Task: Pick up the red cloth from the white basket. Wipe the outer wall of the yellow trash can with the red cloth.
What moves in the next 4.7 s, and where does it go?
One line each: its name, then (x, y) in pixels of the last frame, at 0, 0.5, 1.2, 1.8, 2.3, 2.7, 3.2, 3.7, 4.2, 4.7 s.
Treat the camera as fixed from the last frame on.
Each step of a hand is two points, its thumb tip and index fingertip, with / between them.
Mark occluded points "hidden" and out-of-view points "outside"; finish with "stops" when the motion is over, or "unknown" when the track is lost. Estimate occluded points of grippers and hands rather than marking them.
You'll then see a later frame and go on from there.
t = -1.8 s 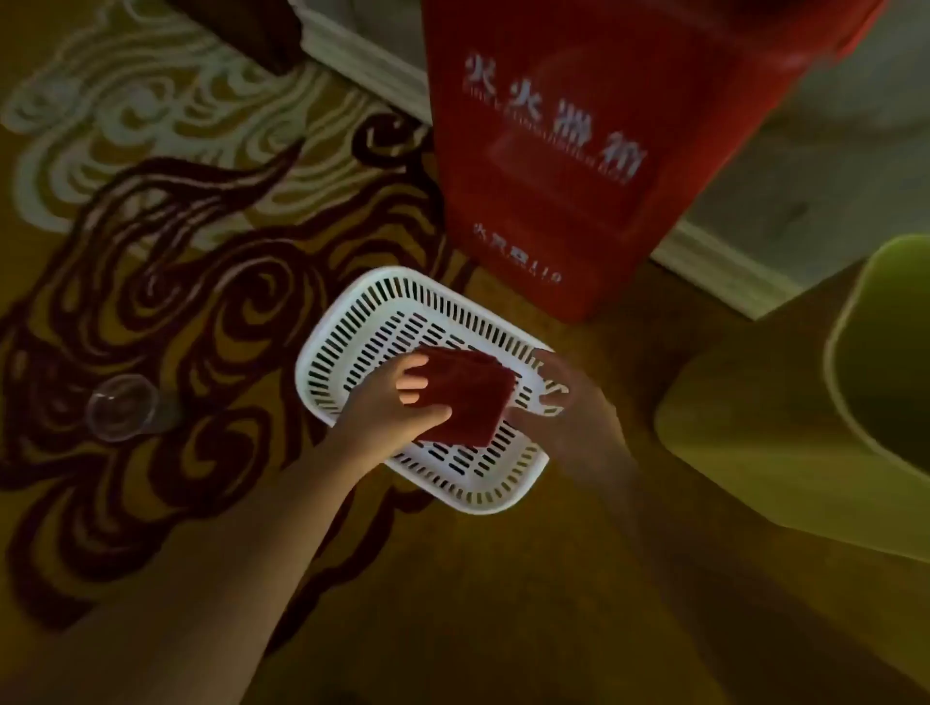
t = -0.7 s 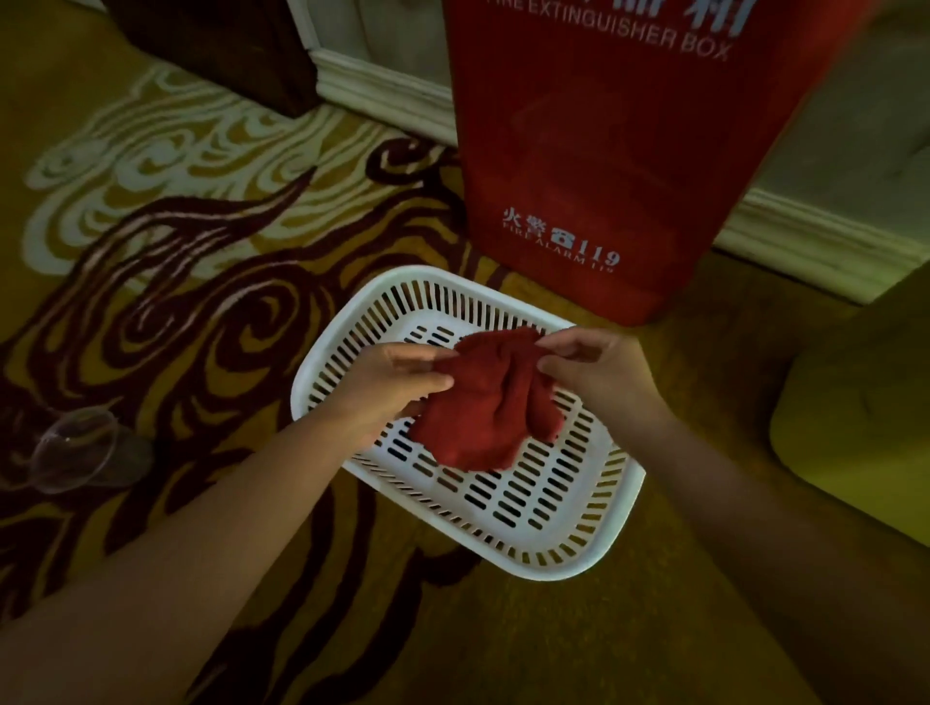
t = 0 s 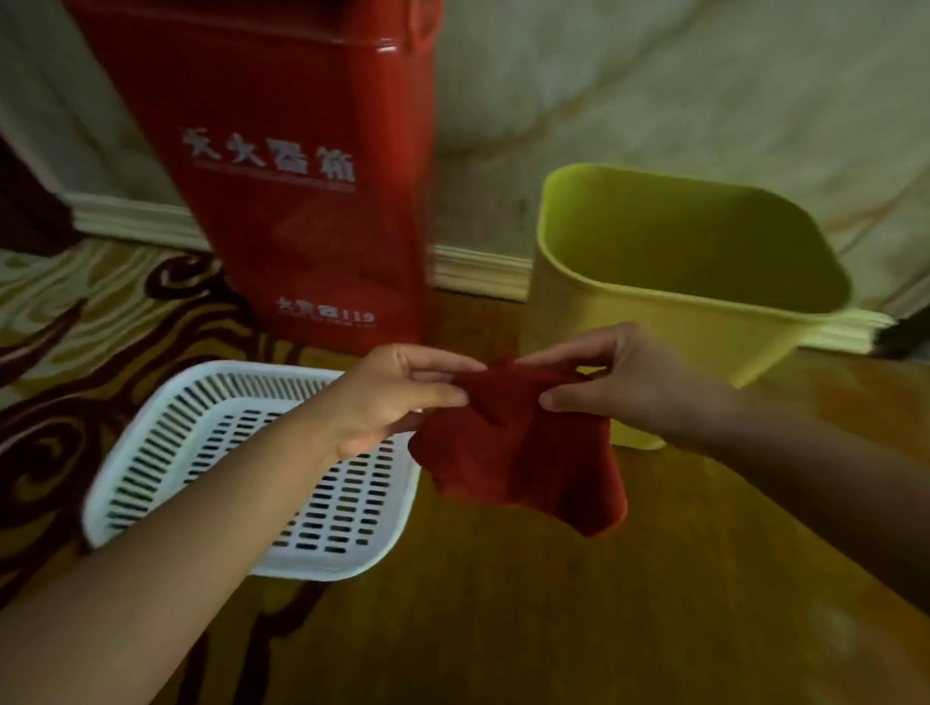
red cloth: (519, 442) (653, 428) (803, 429) (918, 202) (710, 288) (750, 268) (709, 361) (703, 299) (724, 321) (754, 405)
yellow trash can: (676, 298) (676, 298) (692, 290) (653, 344) (633, 329) (633, 327) (602, 322) (621, 329) (640, 333) (668, 309)
left hand: (462, 407)/(489, 378) (594, 329)/(601, 292) (694, 249)/(706, 228) (651, 215)/(647, 207) (625, 216)/(629, 200) (622, 214)/(623, 205) (574, 219)/(573, 219) (555, 280)/(583, 233) (566, 294)/(595, 250) (631, 221)/(649, 192)
right hand: (536, 405)/(511, 360) (643, 388)/(632, 363) (818, 399)/(786, 372) outside (742, 267)/(767, 238) (674, 272)/(726, 214) (658, 376)/(694, 330) (669, 295)/(703, 262) (691, 311)/(728, 282) (703, 425)/(744, 373)

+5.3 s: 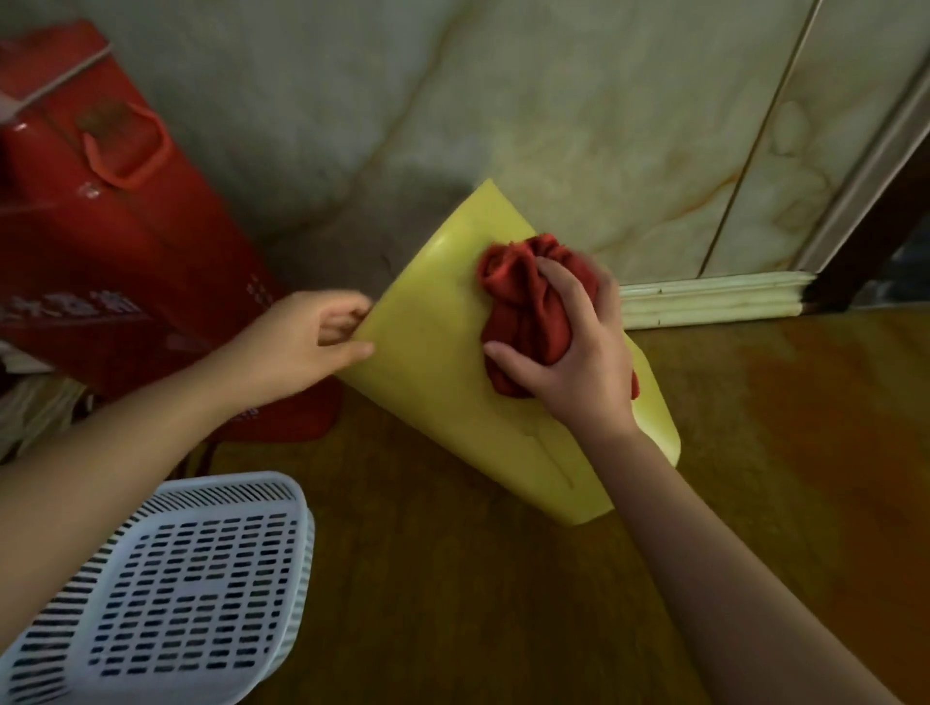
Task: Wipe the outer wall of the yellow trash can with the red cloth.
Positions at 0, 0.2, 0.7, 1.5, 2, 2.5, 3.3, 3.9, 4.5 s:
red cloth: (541, 313) (566, 360) (541, 268) (467, 248) (511, 271) (627, 285) (597, 466) (482, 342) (523, 330)
yellow trash can: (497, 356) (480, 367) (511, 326) (516, 310) (509, 298) (477, 312) (420, 432) (438, 397) (464, 381)
left hand: (381, 354)/(399, 334) (356, 370)/(369, 359) (430, 259)/(454, 252) (392, 306)/(399, 228) (436, 267)/(439, 196) (465, 262)/(483, 247) (311, 431)/(353, 326) (383, 355)/(423, 279) (390, 384)/(428, 312)
right hand: (485, 341)/(537, 255) (518, 394)/(553, 301) (496, 291)/(506, 226) (419, 262)/(432, 194) (459, 281)/(481, 217) (610, 271)/(639, 238) (571, 459)/(611, 419) (433, 354)/(460, 292) (488, 314)/(508, 270)

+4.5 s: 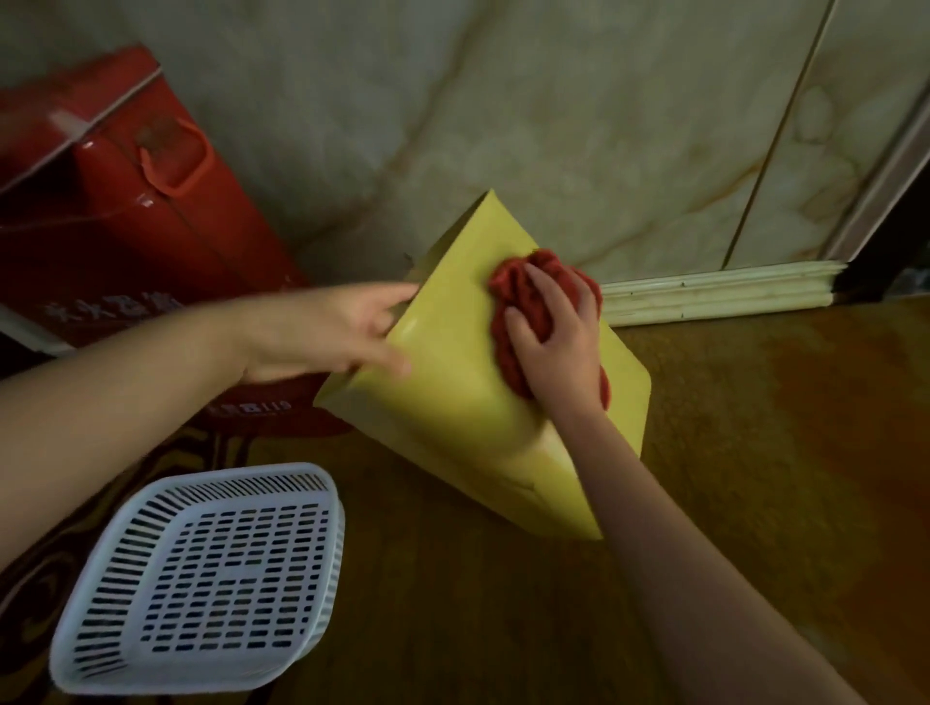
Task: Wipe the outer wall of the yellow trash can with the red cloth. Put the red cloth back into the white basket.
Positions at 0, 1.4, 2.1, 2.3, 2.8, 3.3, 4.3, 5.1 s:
red cloth: (543, 323) (599, 356) (625, 368) (644, 381) (629, 357) (635, 412) (610, 502) (511, 502)
yellow trash can: (487, 371) (504, 338) (481, 315) (495, 319) (492, 307) (534, 302) (595, 311) (595, 311)
left hand: (417, 374)/(451, 306) (424, 282)/(447, 233) (436, 225)/(450, 200) (437, 285)/(457, 219) (423, 302)/(439, 277) (551, 272)/(542, 255) (534, 377)/(539, 325) (471, 485)/(466, 457)
right hand: (509, 308)/(528, 265) (560, 352)/(603, 290) (593, 367)/(629, 329) (628, 362)/(672, 334) (605, 340)/(635, 306) (604, 418)/(635, 363) (597, 489)/(606, 435) (517, 483)/(515, 420)

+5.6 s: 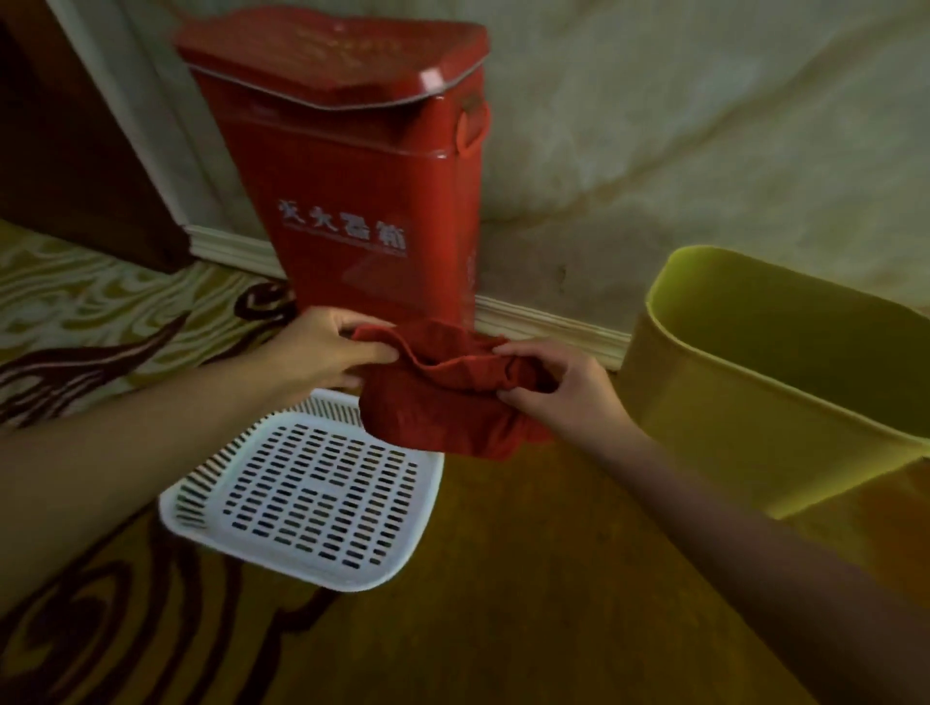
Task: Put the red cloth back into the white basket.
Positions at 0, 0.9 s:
red cloth: (448, 390) (307, 475)
left hand: (398, 355)/(407, 331) (267, 469)/(270, 457)
right hand: (499, 398)/(490, 352) (337, 457)/(335, 434)

